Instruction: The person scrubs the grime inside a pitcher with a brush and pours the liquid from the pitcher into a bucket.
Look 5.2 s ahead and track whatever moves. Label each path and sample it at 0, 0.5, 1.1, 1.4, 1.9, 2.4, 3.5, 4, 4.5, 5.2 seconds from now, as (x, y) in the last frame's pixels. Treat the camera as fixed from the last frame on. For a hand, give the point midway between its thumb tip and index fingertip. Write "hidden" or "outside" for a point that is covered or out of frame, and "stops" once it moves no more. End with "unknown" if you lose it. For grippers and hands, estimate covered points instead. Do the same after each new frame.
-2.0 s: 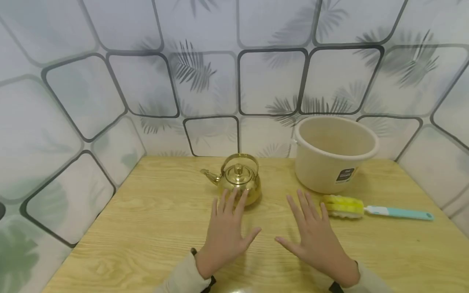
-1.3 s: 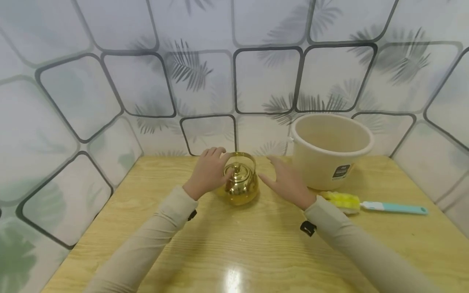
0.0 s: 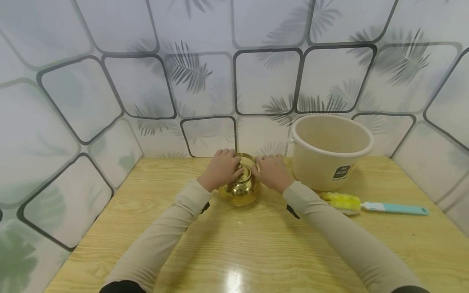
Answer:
gold teapot lid: (240, 173) (239, 164) (201, 161) (181, 173) (171, 191) (168, 198) stops
left hand: (241, 166) (238, 158) (199, 156) (180, 170) (169, 189) (166, 196) (191, 175) (233, 179) (239, 191) (241, 185)

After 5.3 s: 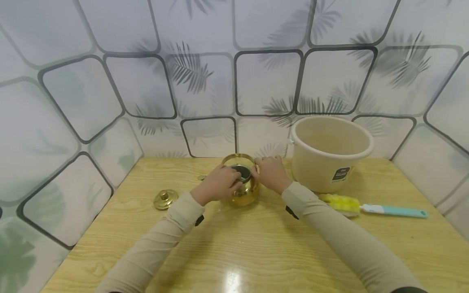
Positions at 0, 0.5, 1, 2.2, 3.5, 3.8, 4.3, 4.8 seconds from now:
metal tea strainer cup: (240, 173) (241, 174) (240, 170) (183, 156) (161, 175) (160, 177) stops
left hand: (240, 184) (238, 183) (238, 176) (185, 162) (159, 181) (160, 183) (158, 186) (169, 168)

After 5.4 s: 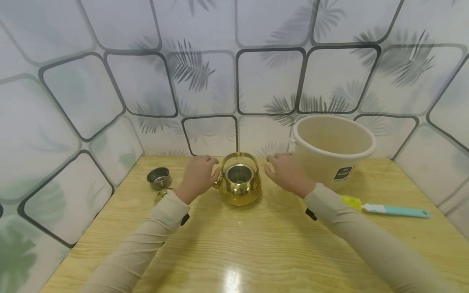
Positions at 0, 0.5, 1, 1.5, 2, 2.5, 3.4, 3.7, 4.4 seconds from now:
yellow sponge brush with blue handle: (371, 208) (371, 208) (371, 208) (370, 207) (370, 207) (372, 190) (335, 145) (293, 130) (248, 137)
right hand: (267, 164) (320, 189) (362, 205) (366, 209) (364, 209) (365, 193) (345, 151) (303, 134) (254, 136)

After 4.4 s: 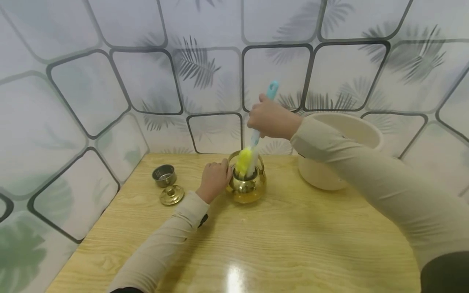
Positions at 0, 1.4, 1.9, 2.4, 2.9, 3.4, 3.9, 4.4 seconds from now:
yellow sponge brush with blue handle: (256, 134) (243, 147) (245, 150) (248, 148) (244, 149) (247, 148) (251, 147) (251, 148)
right hand: (260, 133) (245, 149) (248, 150) (250, 156) (246, 153) (249, 150) (252, 150) (250, 162)

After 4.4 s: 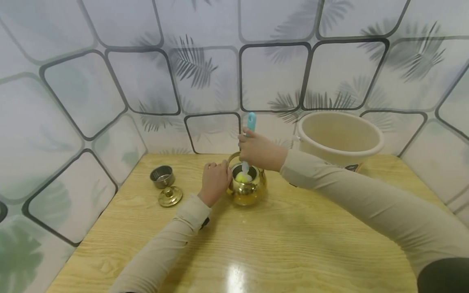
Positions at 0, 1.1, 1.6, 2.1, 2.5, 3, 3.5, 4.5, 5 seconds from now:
right hand: (249, 162) (247, 152) (250, 152) (250, 155) (248, 157) (241, 153) (246, 152) (248, 155) (246, 157)

